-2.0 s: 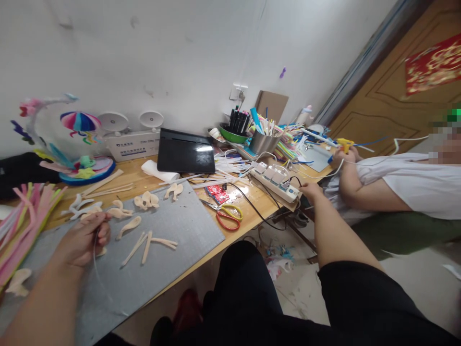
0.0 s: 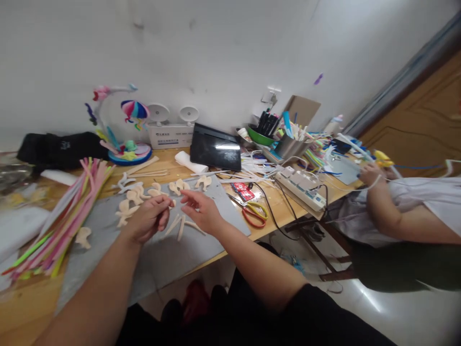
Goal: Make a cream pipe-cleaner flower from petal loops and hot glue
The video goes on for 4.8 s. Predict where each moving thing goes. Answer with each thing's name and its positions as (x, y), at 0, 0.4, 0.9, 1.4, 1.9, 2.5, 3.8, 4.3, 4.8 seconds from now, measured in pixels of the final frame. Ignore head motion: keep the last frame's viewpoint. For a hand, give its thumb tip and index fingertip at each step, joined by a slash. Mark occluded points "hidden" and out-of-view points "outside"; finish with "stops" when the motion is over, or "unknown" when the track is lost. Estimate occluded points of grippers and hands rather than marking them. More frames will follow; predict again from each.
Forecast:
thin white stem wire: hidden (132, 265) (150, 250) (140, 251) (139, 255) (147, 256) stops
cream pipe-cleaner petal: (169, 205) (169, 205) (169, 205) (169, 205) hidden hidden (182, 189) (181, 191) (179, 192)
left hand: (171, 200)/(169, 207) (165, 195)/(163, 204) (169, 198)/(167, 204) (161, 198)/(159, 203) (159, 195)/(161, 194) (172, 198)/(170, 201) (172, 198)/(165, 202) (172, 198)/(170, 197) (172, 198)/(171, 198)
right hand: (180, 210)/(176, 195) (162, 195)/(166, 192) (170, 197)/(172, 196) (179, 187)/(180, 185) (169, 214)/(163, 209) (167, 213)/(168, 212) (179, 186)/(179, 186) stops

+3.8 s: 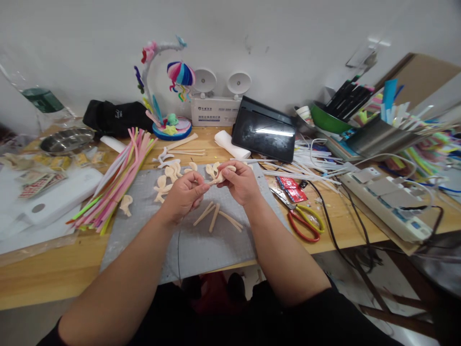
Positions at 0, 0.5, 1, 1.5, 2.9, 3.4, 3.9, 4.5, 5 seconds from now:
thin white stem wire: (179, 242) (180, 241) (181, 242) (179, 242) (182, 220) (183, 231) (184, 243) (179, 244) (179, 244)
cream pipe-cleaner petal: (224, 174) (222, 176) (220, 177) (220, 177) (218, 184) (218, 184) (218, 184) hidden hidden
yellow hot glue gun: hidden hidden hidden hidden outside outside hidden (231, 224) (233, 226)
left hand: (212, 184)/(202, 186) (211, 183)/(208, 181) (211, 183)/(209, 182) (213, 184)/(209, 183) (203, 174)/(203, 179) (199, 170)/(198, 176) (204, 182)/(201, 186) (205, 189)/(206, 197) (205, 190)/(206, 197)
right hand: (222, 170)/(220, 169) (225, 168)/(223, 167) (222, 170)/(220, 169) (222, 170)/(220, 169) outside outside (425, 193)/(413, 194) (230, 224)/(232, 217) (232, 223)/(235, 227)

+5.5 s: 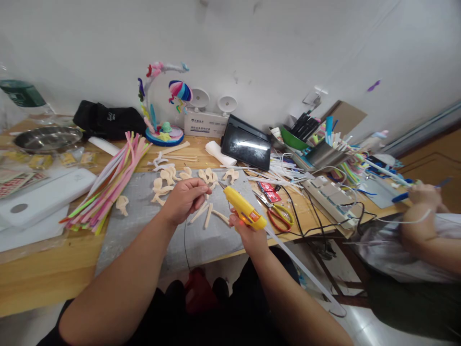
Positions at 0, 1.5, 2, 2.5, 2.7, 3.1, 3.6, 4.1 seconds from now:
thin white stem wire: (185, 234) (190, 231) (193, 231) (193, 231) (193, 231) (180, 248) (193, 231) (194, 231)
yellow hot glue gun: (243, 208) (267, 206) stops
right hand: (233, 215)/(233, 212) (216, 189)/(209, 188) (227, 175)/(229, 174) (225, 178)/(229, 178) (225, 179)/(229, 178) stops

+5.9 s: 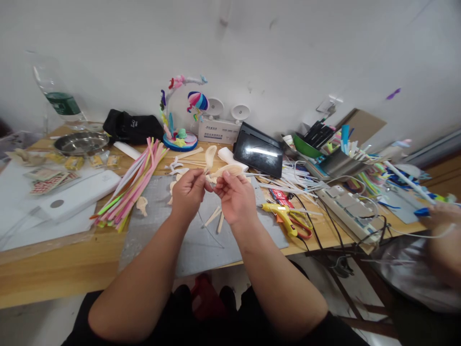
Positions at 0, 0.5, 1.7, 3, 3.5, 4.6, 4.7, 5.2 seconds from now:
thin white stem wire: (204, 225) (203, 226) (204, 222) (255, 302) (246, 301) outside outside outside
cream pipe-cleaner petal: (210, 157) (212, 158) (215, 159) (228, 196) (217, 229) (236, 313) (241, 314) (282, 271)
cream pipe-cleaner petal: (231, 170) (229, 169) (227, 170) (260, 199) (247, 215) (298, 276) (302, 283) (296, 311)
left hand: (205, 176)/(207, 174) (205, 178)/(208, 175) (211, 177)/(211, 181) (252, 234)/(249, 235) (247, 250)/(240, 245) outside/(279, 318) outside/(287, 335) (283, 317)/(284, 322)
right hand: (224, 171)/(225, 174) (219, 170)/(223, 173) (222, 170)/(226, 173) (264, 233)/(253, 229) (241, 293)/(239, 260) (277, 337)/(259, 343) (273, 335)/(254, 343) (287, 329)/(294, 311)

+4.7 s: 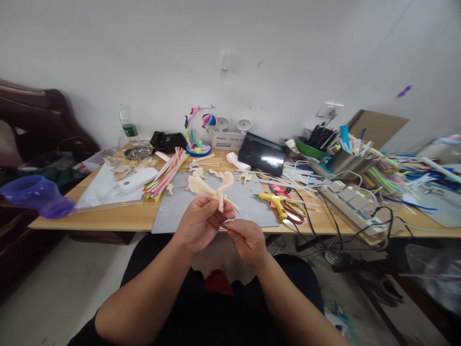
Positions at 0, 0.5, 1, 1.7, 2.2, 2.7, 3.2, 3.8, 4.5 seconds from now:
cream pipe-cleaner petal: (199, 185) (229, 192) (236, 193) (229, 192) (227, 194) (224, 197) (227, 194) (230, 192) (241, 185)
cream pipe-cleaner petal: (225, 183) (236, 211) (248, 206) (248, 201) (247, 205) (245, 208) (248, 207) (242, 204) (232, 192)
left hand: (221, 203)/(222, 207) (230, 215)/(229, 216) (233, 211)/(233, 212) (232, 213)/(229, 215) (231, 215)/(226, 219) (231, 215)/(224, 218) (229, 216)/(229, 219) (229, 217)/(230, 217) (233, 212)/(231, 213)
right hand: (228, 230)/(217, 229) (229, 217)/(231, 205) (235, 209)/(237, 207) (237, 208)/(233, 206) (233, 213)/(230, 206) (234, 211)/(230, 207) (236, 210)/(231, 206) (232, 210)/(231, 208) (233, 207)/(240, 211)

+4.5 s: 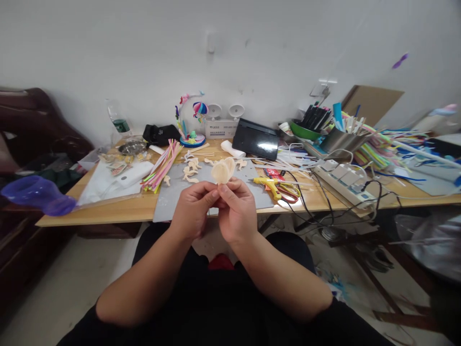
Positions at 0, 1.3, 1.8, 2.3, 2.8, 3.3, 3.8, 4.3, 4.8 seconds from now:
thin white stem wire: hidden (210, 234) (216, 229) (213, 227) (218, 229) (223, 230) (212, 226) (203, 222) (195, 219)
cream pipe-cleaner petal: (228, 166) (210, 169) (207, 166) (199, 166) (199, 167) (198, 168) (198, 170) (185, 171) (161, 172)
cream pipe-cleaner petal: (220, 174) (230, 179) (223, 169) (217, 167) (216, 168) (216, 169) (215, 169) (201, 170) (181, 171)
yellow hot glue gun: (268, 185) (268, 185) (266, 184) (269, 181) (274, 197) (242, 205) (242, 207) (247, 208) (284, 185)
left hand: (222, 193)/(220, 193) (217, 183)/(215, 187) (212, 180)/(214, 184) (208, 180)/(209, 184) (207, 181)/(208, 186) (207, 183)/(206, 189) (206, 184)/(205, 189) (196, 183)/(193, 188) (177, 186)/(171, 189)
right hand: (220, 187)/(228, 190) (218, 188)/(215, 182) (272, 191)/(274, 192) (269, 189)/(269, 187) (250, 206)/(251, 198) (230, 207)/(238, 214) (231, 205)/(240, 215) (233, 210)/(240, 210) (278, 182)/(279, 189)

